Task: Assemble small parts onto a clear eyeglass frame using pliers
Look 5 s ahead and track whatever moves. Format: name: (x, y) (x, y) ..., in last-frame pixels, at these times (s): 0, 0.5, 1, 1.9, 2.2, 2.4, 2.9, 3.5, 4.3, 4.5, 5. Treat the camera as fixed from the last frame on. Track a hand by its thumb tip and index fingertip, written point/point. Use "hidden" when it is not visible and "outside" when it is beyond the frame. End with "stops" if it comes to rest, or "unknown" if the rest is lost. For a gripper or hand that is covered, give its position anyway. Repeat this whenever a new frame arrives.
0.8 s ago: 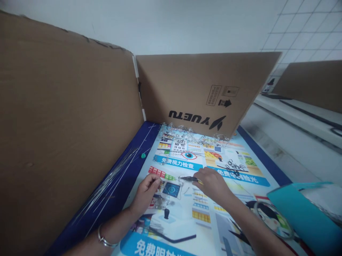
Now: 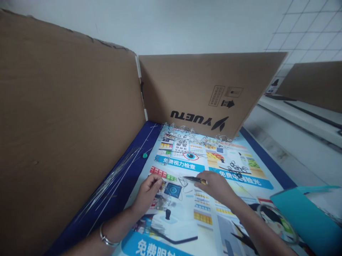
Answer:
pliers with yellow and black handles: (197, 180) (199, 180) (197, 181) (183, 190) (183, 189) (183, 187) (179, 187) (179, 185) (180, 187) stops
left hand: (161, 181)/(162, 185) (161, 181)/(162, 185) (162, 181)/(162, 185) (166, 185)/(166, 188) (166, 187)/(167, 189) (165, 185)/(166, 188) (166, 183)/(167, 186) (167, 183)/(167, 188) stops
right hand: (197, 182)/(197, 180) (198, 182)/(199, 183) (198, 185)/(203, 192) (181, 191)/(183, 195) (181, 191)/(183, 195) (182, 190)/(183, 189) (181, 189)/(182, 184) (183, 187)/(183, 183) (181, 189)/(184, 188) stops

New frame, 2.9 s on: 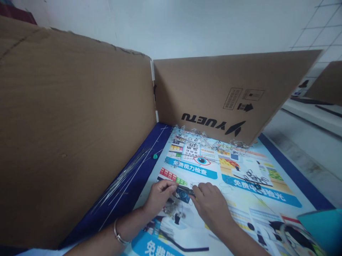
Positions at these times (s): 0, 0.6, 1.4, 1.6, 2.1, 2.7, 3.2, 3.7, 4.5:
pliers with yellow and black handles: (190, 191) (189, 190) (191, 192) (191, 192) (191, 192) (192, 192) (194, 189) (192, 199) (190, 200)
thin frame with clear pieces: (174, 203) (175, 204) (175, 205) (175, 204) (175, 204) (176, 204) (174, 201) (171, 197) (172, 200)
left hand: (176, 186)/(177, 189) (178, 187)/(178, 191) (177, 187)/(177, 192) (176, 187)/(175, 192) (177, 186)/(176, 192) (177, 186)/(176, 190) (174, 182)/(174, 187) (169, 178)/(172, 183) (170, 183)/(171, 187)
right hand: (192, 194)/(193, 189) (194, 193)/(193, 188) (192, 194)/(195, 193) (193, 194)/(195, 192) (192, 195)/(194, 193) (193, 195)/(195, 194) (195, 192)/(196, 189) (192, 200)/(190, 196) (190, 201)/(188, 198)

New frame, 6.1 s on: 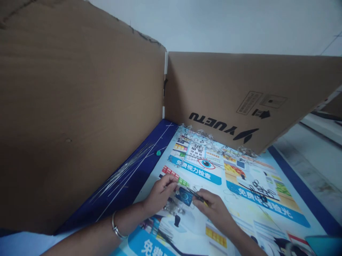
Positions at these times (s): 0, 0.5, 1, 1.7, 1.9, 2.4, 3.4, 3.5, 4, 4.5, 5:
thin frame with clear pieces: (175, 203) (176, 203) (177, 204) (187, 194) (190, 194) (186, 192) (182, 193) (180, 190) (183, 196) (182, 196) (182, 199)
left hand: (176, 183)/(178, 186) (178, 184)/(182, 188) (183, 187)/(181, 193) (188, 185)/(190, 188) (191, 186)/(193, 189) (184, 185)/(187, 187) (182, 178)/(186, 181) (181, 175)/(183, 176) (184, 178)/(186, 182) stops
right hand: (194, 200)/(196, 204) (196, 202)/(196, 207) (193, 200)/(194, 204) (199, 198)/(200, 205) (201, 197)/(204, 206) (196, 198)/(200, 207) (198, 196)/(199, 203) (200, 195)/(199, 198) (199, 196)/(199, 193) stops

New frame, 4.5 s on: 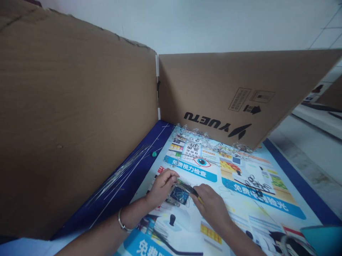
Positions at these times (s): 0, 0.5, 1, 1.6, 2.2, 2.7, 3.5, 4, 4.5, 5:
thin frame with clear pieces: (175, 195) (176, 197) (177, 198) (176, 199) (177, 200) (177, 200) (178, 201) (176, 199) (180, 194) (183, 195)
left hand: (174, 177)/(179, 179) (176, 178)/(180, 179) (176, 179)/(180, 179) (175, 177)/(178, 177) (175, 179)/(179, 179) (174, 177)/(177, 178) (175, 179)/(178, 179) (174, 177)/(178, 177) (178, 179)/(180, 177) (182, 186)/(183, 186)

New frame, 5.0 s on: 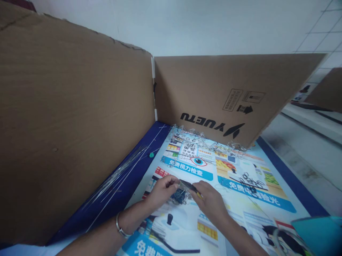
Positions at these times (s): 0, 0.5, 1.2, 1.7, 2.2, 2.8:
left hand: (178, 185)/(179, 185) (180, 188)/(182, 187) (179, 192)/(180, 187) (176, 193)/(181, 189) (179, 186)/(178, 187) (177, 188)/(179, 185)

